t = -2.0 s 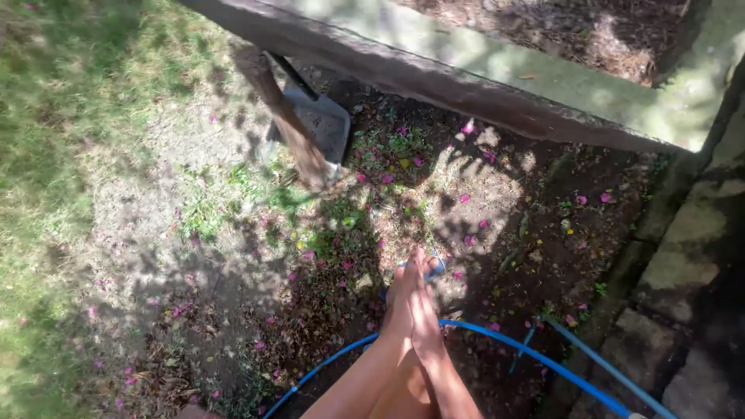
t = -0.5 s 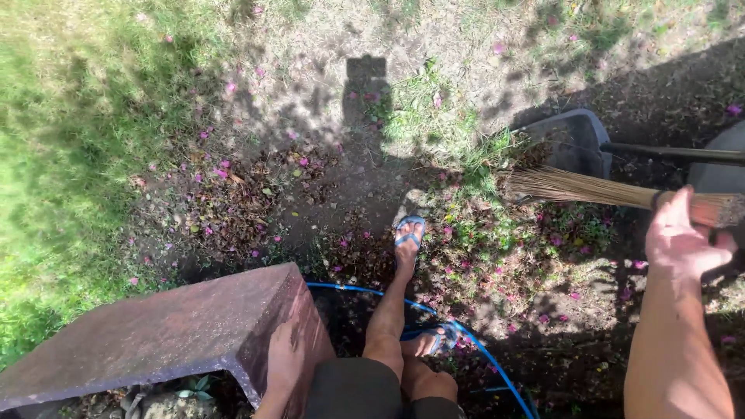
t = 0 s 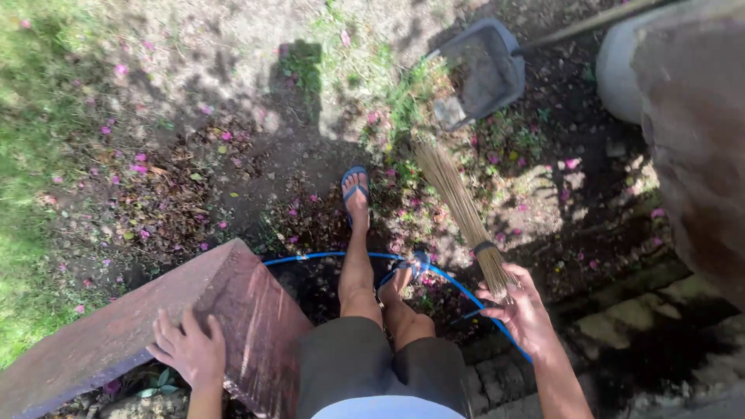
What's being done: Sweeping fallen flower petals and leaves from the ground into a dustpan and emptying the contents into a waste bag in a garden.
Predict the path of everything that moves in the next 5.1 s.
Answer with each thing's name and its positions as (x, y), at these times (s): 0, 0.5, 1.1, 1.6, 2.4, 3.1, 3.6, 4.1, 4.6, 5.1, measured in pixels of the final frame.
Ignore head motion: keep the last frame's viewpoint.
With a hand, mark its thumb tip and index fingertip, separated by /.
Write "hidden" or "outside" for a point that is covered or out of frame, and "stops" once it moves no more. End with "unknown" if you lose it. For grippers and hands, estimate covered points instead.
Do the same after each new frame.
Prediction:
stick broom: (463, 219) (485, 307) (481, 308) (379, 297) (414, 354) (456, 375) (416, 341) (379, 313) (413, 337) (426, 372)
left hand: (213, 319)/(192, 307) (243, 315)/(222, 297) (237, 320)/(219, 308) (239, 326)/(202, 293) (220, 312)/(212, 300) (222, 310)/(216, 304) (222, 315)/(215, 307) (223, 314)/(218, 308) stops
right hand: (510, 281)/(501, 268) (492, 383)/(506, 353) (469, 354)/(471, 346) (377, 336)/(392, 318) (408, 380)/(412, 374) (439, 390)/(449, 388) (406, 394)/(423, 372) (380, 363)/(387, 344) (397, 359)/(401, 355) (420, 411)/(422, 397)

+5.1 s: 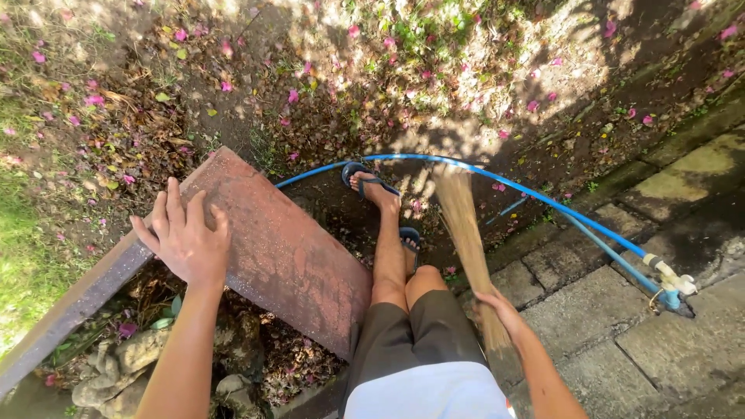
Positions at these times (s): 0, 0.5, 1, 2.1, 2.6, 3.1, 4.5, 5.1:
stick broom: (473, 258) (430, 223) (541, 196) (431, 282) (412, 269) (435, 299) (396, 138) (414, 160)
left hand: (208, 203)/(202, 196) (207, 207)/(202, 198) (208, 203)/(199, 199) (279, 254)/(252, 258) unknown
right hand: (475, 293)/(474, 283) (429, 244)/(434, 234) (524, 217)/(528, 219) (457, 301)/(461, 292) (425, 269)/(432, 272) (450, 269)/(447, 245) (423, 150)/(432, 145) (443, 168)/(449, 165)

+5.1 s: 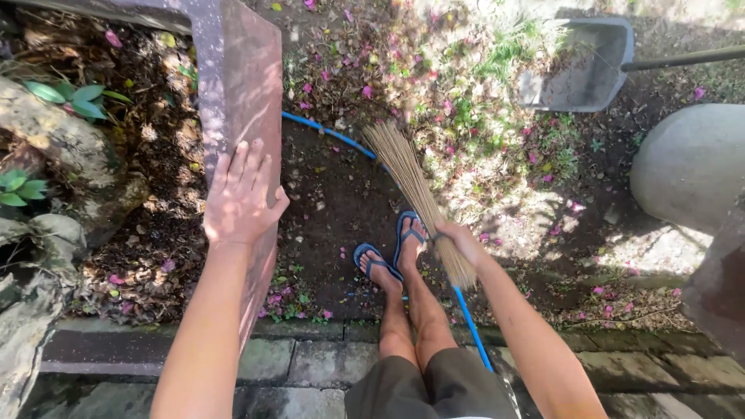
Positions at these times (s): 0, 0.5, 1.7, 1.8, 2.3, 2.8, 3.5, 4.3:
stick broom: (417, 198) (451, 247) (367, 159) (355, 171) (374, 99) (376, 38) (346, 51) (333, 101)
left hand: (280, 190)/(267, 157) (281, 191)/(268, 161) (280, 187)/(267, 160) (280, 186)/(268, 159) (282, 189)/(272, 160) (279, 173)/(283, 152) outside outside
right hand: (436, 222)/(435, 226) (449, 247)/(445, 254) (368, 189)/(369, 191) (358, 203)/(360, 195) (388, 125)/(382, 132) (392, 63)/(384, 84) (344, 88)/(364, 84) (348, 116)/(354, 109)

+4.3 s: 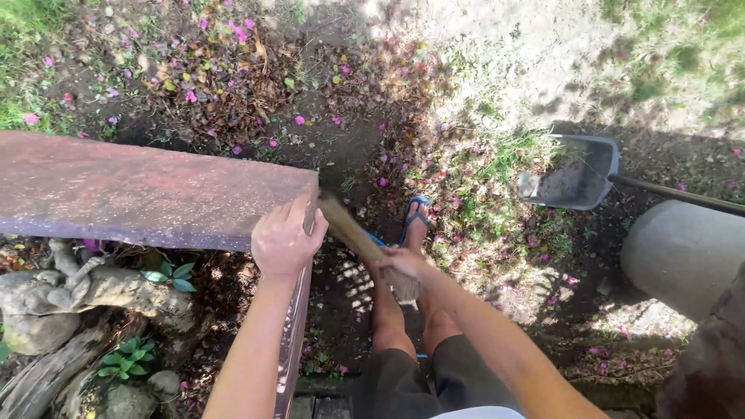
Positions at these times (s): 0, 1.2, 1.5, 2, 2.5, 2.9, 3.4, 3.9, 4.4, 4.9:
stick broom: (363, 244) (367, 169) (384, 142) (267, 149) (355, 142) (304, 142) (311, 152) (285, 119) (304, 172) (399, 152)
left hand: (314, 214)/(306, 203) (314, 215)/(307, 208) (315, 218)/(308, 210) (316, 218)/(305, 208) (312, 218)/(300, 207) (311, 215)/(298, 218) (315, 216)/(303, 215) (317, 219)/(305, 209) (317, 218)/(304, 198) (315, 214)/(306, 199)
right hand: (376, 263)/(379, 247) (387, 199)/(388, 198) (394, 160)/(390, 168) (290, 147)/(286, 157) (369, 153)/(366, 164) (328, 139)/(323, 154) (348, 182)/(344, 185) (306, 131)/(309, 138) (330, 187)/(331, 192) (398, 185)/(401, 186)

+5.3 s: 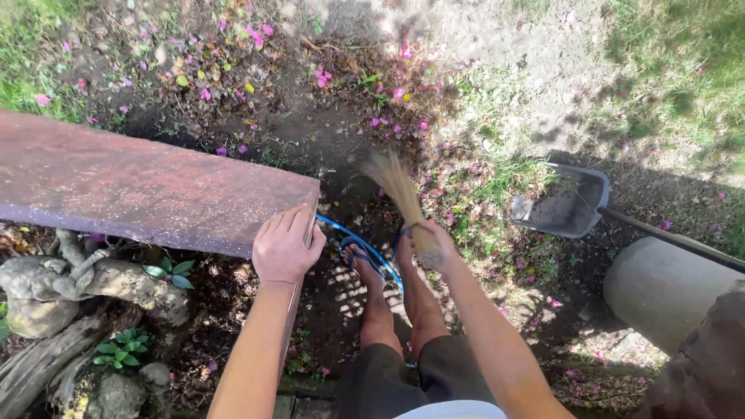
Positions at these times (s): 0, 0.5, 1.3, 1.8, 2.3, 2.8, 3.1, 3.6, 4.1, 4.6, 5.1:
stick broom: (406, 204) (352, 186) (370, 170) (169, 120) (298, 92) (192, 127) (290, 82) (155, 116) (248, 86) (219, 108) (346, 136)
left hand: (313, 225)/(308, 211) (313, 227)/(307, 210) (314, 227)/(306, 208) (318, 232)/(307, 236) (294, 214)/(292, 213) (122, 160)/(106, 142) (136, 169)/(121, 149) (128, 169)/(102, 138) (124, 172)/(93, 136) (129, 173)/(106, 145) (130, 173)/(107, 149)
right hand: (414, 223)/(409, 226) (368, 216)/(370, 216) (400, 220)/(396, 222) (192, 146)/(192, 163) (308, 114)/(304, 126) (205, 137)/(218, 152) (304, 103)/(308, 118) (182, 155)/(202, 154) (253, 103)/(271, 112) (226, 138)/(253, 136) (340, 163)/(350, 170)

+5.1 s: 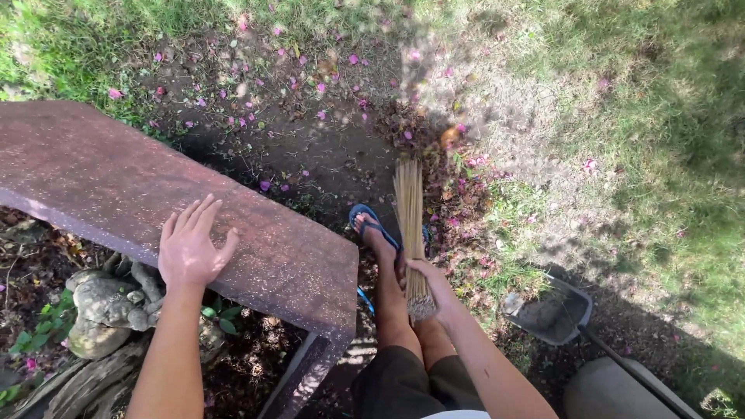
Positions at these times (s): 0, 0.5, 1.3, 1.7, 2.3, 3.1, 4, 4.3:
stick broom: (413, 236) (295, 200) (289, 146) (435, 202) (349, 113) (380, 181) (515, 217) (611, 217)
left hand: (233, 231)/(219, 204) (230, 231)/(217, 209) (225, 235)/(217, 216) (226, 235)/(219, 218) (222, 240)/(218, 227) (222, 234)/(218, 218) (213, 230)/(213, 214) (300, 219)/(298, 211)
right hand: (406, 261)/(406, 263) (297, 212)/(298, 223) (288, 164)/(295, 163) (430, 220)/(423, 225) (347, 136)/(354, 134) (381, 204)/(383, 198) (515, 262)/(510, 251) (583, 233)/(589, 236)

